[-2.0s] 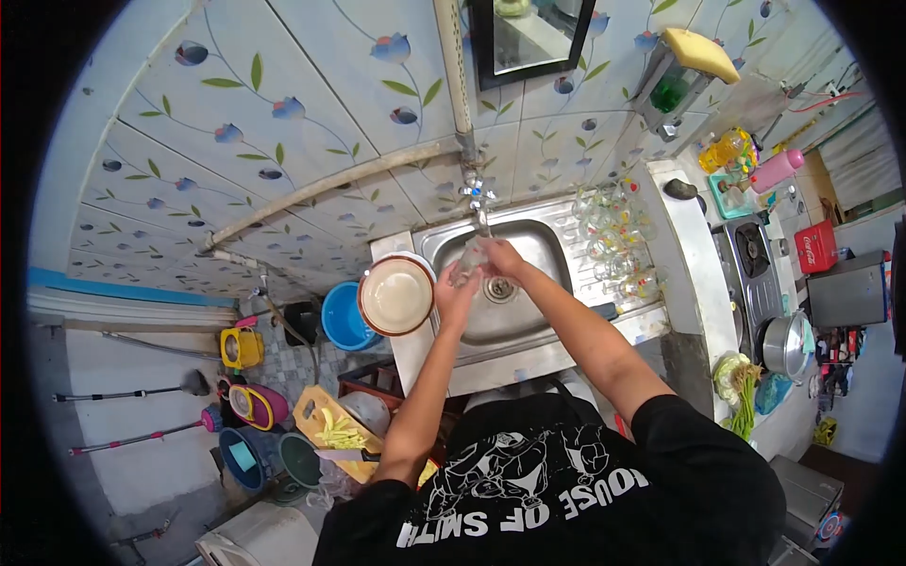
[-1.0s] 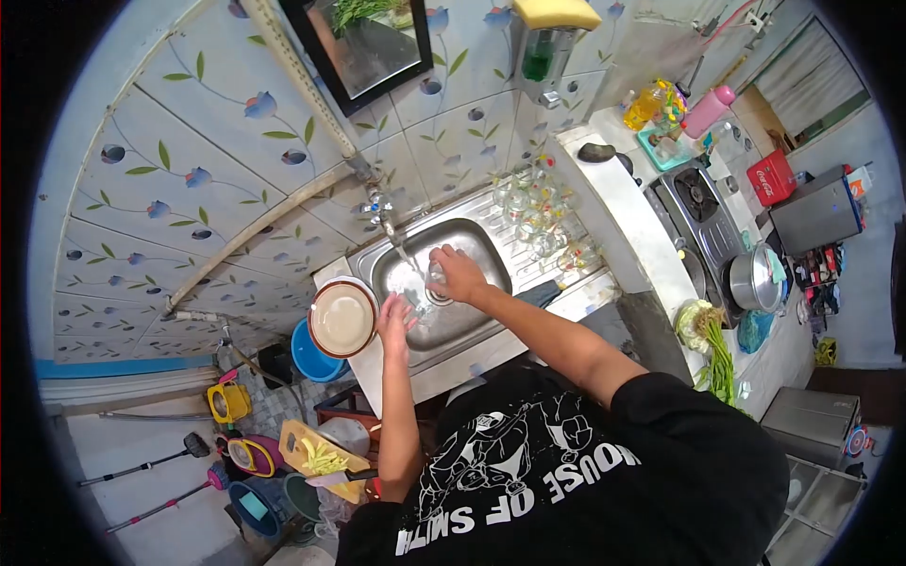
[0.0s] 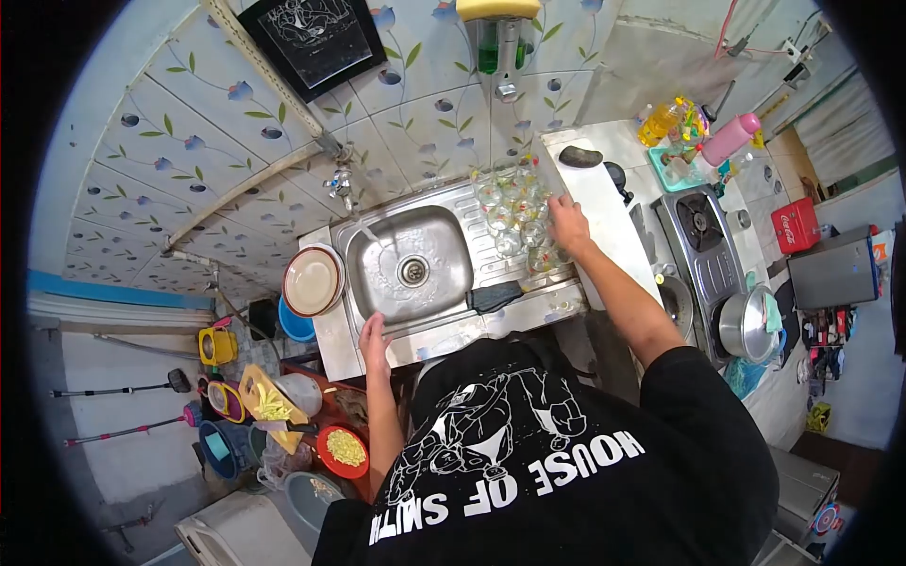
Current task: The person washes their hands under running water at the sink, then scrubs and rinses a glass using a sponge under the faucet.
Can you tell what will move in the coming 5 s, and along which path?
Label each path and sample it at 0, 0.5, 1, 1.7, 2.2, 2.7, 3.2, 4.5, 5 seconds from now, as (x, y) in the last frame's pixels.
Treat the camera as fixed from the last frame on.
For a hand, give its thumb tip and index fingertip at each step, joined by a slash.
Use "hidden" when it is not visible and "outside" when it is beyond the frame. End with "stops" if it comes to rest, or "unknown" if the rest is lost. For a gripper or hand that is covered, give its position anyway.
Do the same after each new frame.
clear drinking glass: (553, 214) (548, 222) (547, 222) (547, 222) (546, 225) (547, 227) (536, 233) stops
clear glass with fruit print: (510, 242) (510, 242) (510, 242) (510, 242) (510, 242) (510, 242) (496, 222) (366, 237) (365, 248)
left hand: (379, 317)/(378, 314) (377, 352)/(375, 347) (370, 336)/(372, 334) (370, 338)/(372, 334) (372, 334)/(375, 331) (374, 336)/(377, 332) (370, 343)/(373, 340) (351, 243)/(351, 239) (357, 234)/(382, 246)
right hand: (555, 228)/(553, 204) (550, 230)/(551, 209) (552, 224)/(547, 206) (548, 237)/(549, 207) (547, 239)/(551, 215) (548, 236)/(551, 224) (484, 234)/(492, 224) (378, 223)/(373, 230) (350, 244)/(358, 241)

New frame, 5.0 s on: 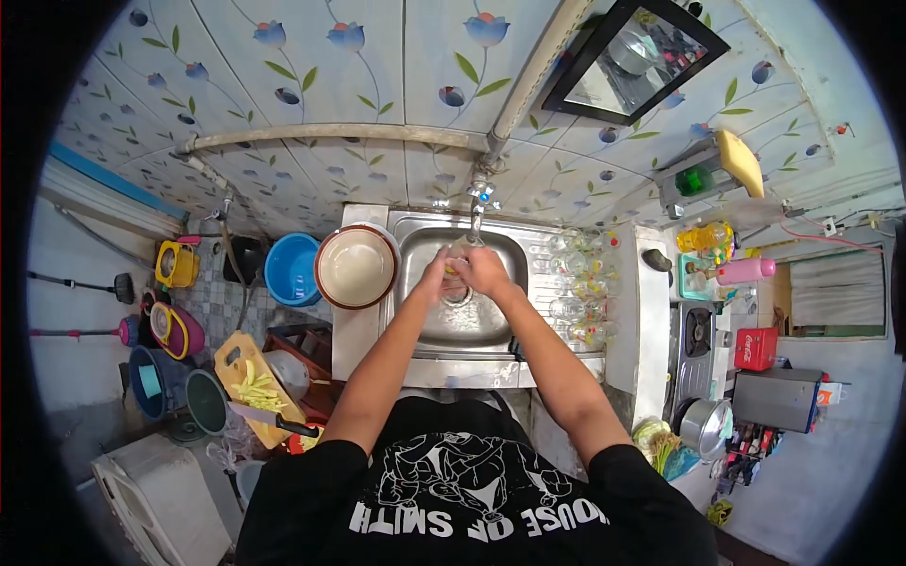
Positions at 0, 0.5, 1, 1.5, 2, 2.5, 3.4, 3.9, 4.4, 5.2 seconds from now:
left hand: (447, 245)/(464, 267) (437, 249)/(453, 268) (433, 251)/(459, 274) (437, 250)/(463, 271) (437, 259)/(462, 285) (431, 241)/(446, 250) (432, 253)/(457, 271) (442, 248)/(465, 265) (443, 251)/(452, 254) (441, 244)/(457, 258)

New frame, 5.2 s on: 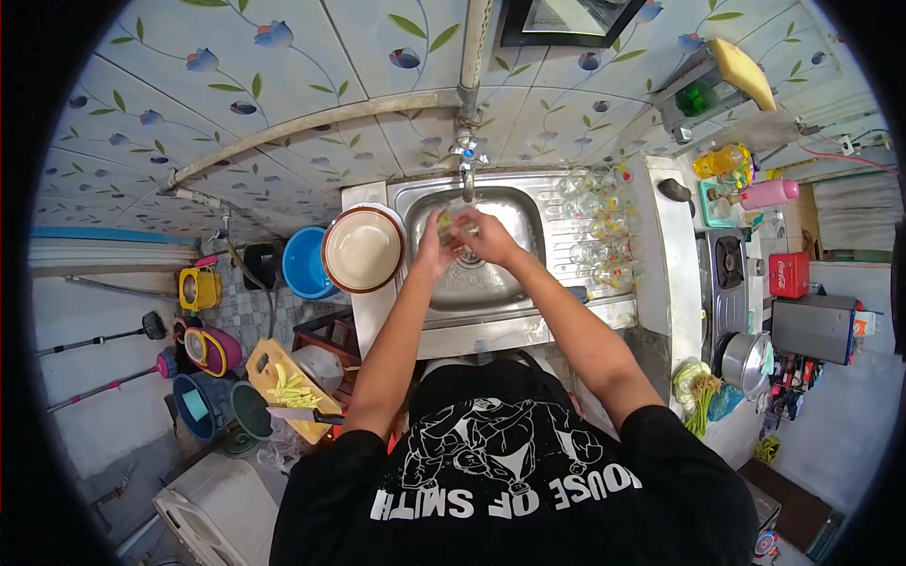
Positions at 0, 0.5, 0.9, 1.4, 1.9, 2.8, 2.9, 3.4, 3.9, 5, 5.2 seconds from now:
clear glass with fruit print: (453, 222) (459, 228) (460, 227) (442, 227) (457, 220) (471, 215) (471, 215) (468, 214) (470, 211) (470, 243) (475, 247)
left hand: (439, 209)/(459, 220) (440, 212)/(466, 220) (442, 215)/(465, 226) (423, 215)/(445, 221) (442, 207)/(452, 211) (449, 223)/(458, 233) (450, 224)/(460, 233) (448, 226)/(458, 234) (445, 228)/(456, 235) (460, 227)/(468, 233) (466, 229)/(465, 233)
right hand: (455, 231)/(456, 220) (458, 214)/(460, 215) (461, 221)/(461, 222) (450, 233)/(451, 229) (454, 218)/(455, 224) (464, 231)/(474, 228) (464, 232)/(473, 228) (460, 234)/(472, 229) (458, 234)/(471, 231) (475, 212)/(476, 234) (485, 227)/(479, 237)

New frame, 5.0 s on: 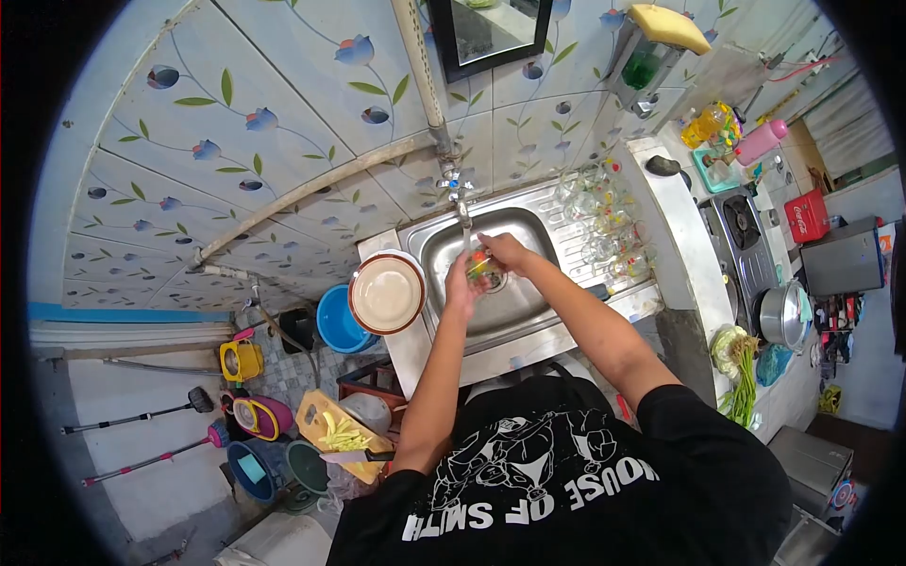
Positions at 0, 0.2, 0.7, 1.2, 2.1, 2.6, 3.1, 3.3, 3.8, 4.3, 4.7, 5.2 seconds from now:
clear glass with fruit print: (480, 266) (484, 269) (552, 235) (580, 228) (593, 252) stops
clear glass with yellow and red print: hidden hidden hidden hidden (620, 219) (613, 219) (617, 225) (552, 261) (475, 236) (476, 250) (469, 251) (479, 238)
left hand: (466, 252)/(475, 257) (471, 253)/(473, 258) (473, 296)/(473, 293) (462, 330)/(461, 332) (488, 337)/(490, 338) (481, 358)/(477, 356) (489, 331)/(489, 331) (510, 277)/(506, 276) (482, 223)/(468, 220) (467, 234)/(478, 242) (464, 238)/(468, 248) (462, 229)/(468, 231)
right hand: (477, 236)/(483, 256) (489, 248)/(486, 258) (557, 237)/(557, 239) (583, 236)/(583, 235) (619, 223)/(618, 219) (613, 227)/(610, 223) (626, 225)/(626, 228) (565, 241)/(560, 251) (492, 235)/(487, 238) (475, 234)/(472, 241) (472, 239)/(466, 245) (496, 221)/(482, 230)

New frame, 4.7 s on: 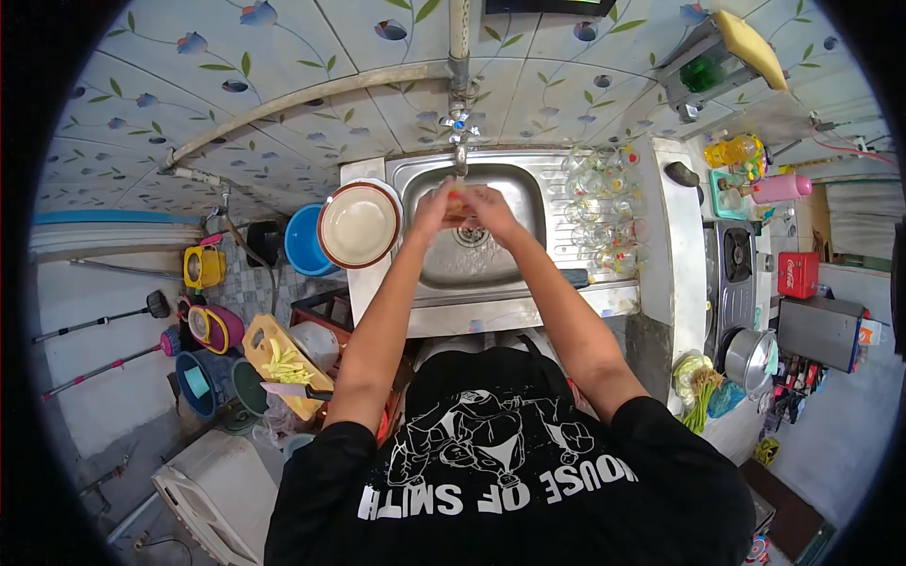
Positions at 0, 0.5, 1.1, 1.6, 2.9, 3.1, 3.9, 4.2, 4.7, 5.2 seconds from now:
clear glass with yellow and red print: (457, 201) (471, 190) (469, 190) (458, 199) (457, 203) (455, 205) (442, 206) stops
left hand: (455, 186)/(457, 197) (455, 176)/(461, 179) (474, 188)/(463, 172) (440, 186)/(454, 204) (454, 218)/(443, 195) (464, 223)/(446, 200) (424, 198)/(452, 215) (424, 199)/(456, 214) (422, 198)/(454, 212) (420, 196)/(454, 207)
right hand: (464, 190)/(456, 194) (494, 176)/(477, 182) (490, 181)/(480, 189) (463, 180)/(455, 184) (455, 199)/(459, 197) (451, 197)/(457, 197) (443, 196)/(445, 197) (443, 202)/(448, 201) (444, 197)/(450, 197) (439, 207)/(441, 201)

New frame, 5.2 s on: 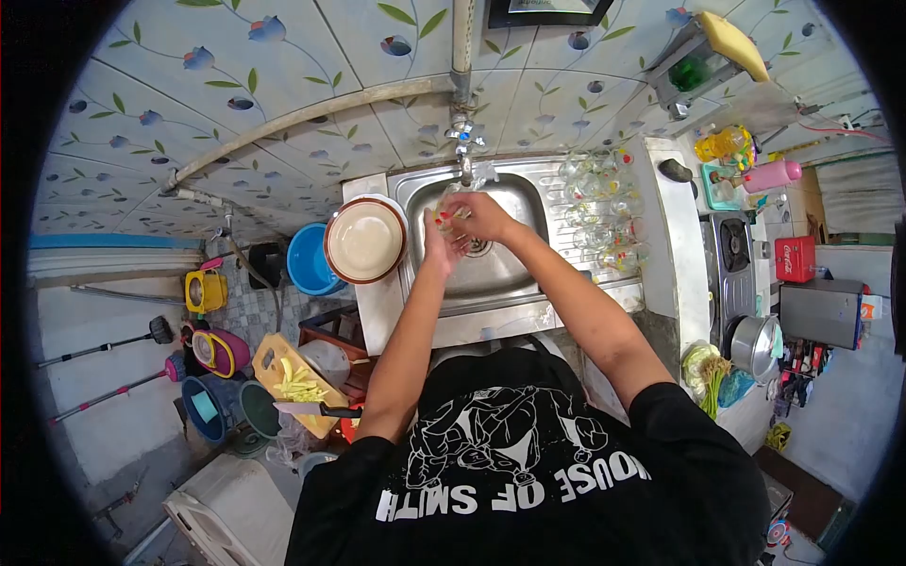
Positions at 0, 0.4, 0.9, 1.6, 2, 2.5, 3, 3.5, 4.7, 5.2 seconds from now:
clear glass with yellow and red print: (452, 221) (450, 221) (457, 221) (457, 223) (459, 225) (469, 206) (454, 216) (461, 204) (461, 202) (469, 217)
left hand: (426, 209)/(459, 217) (432, 207)/(455, 213) (435, 208)/(466, 219) (439, 206)/(469, 229) (440, 208)/(468, 224) (446, 215)/(460, 221) (473, 223)/(454, 208) (452, 203)/(464, 213) (448, 192)/(455, 199) (453, 202)/(461, 205)
right hand: (447, 217)/(448, 212) (448, 216)/(451, 215) (459, 213)/(465, 213) (452, 215)/(462, 213) (456, 213)/(466, 215) (459, 224)/(468, 220) (476, 196)/(466, 211) (455, 189)/(459, 197) (462, 194)/(461, 199) (471, 210)/(468, 210)

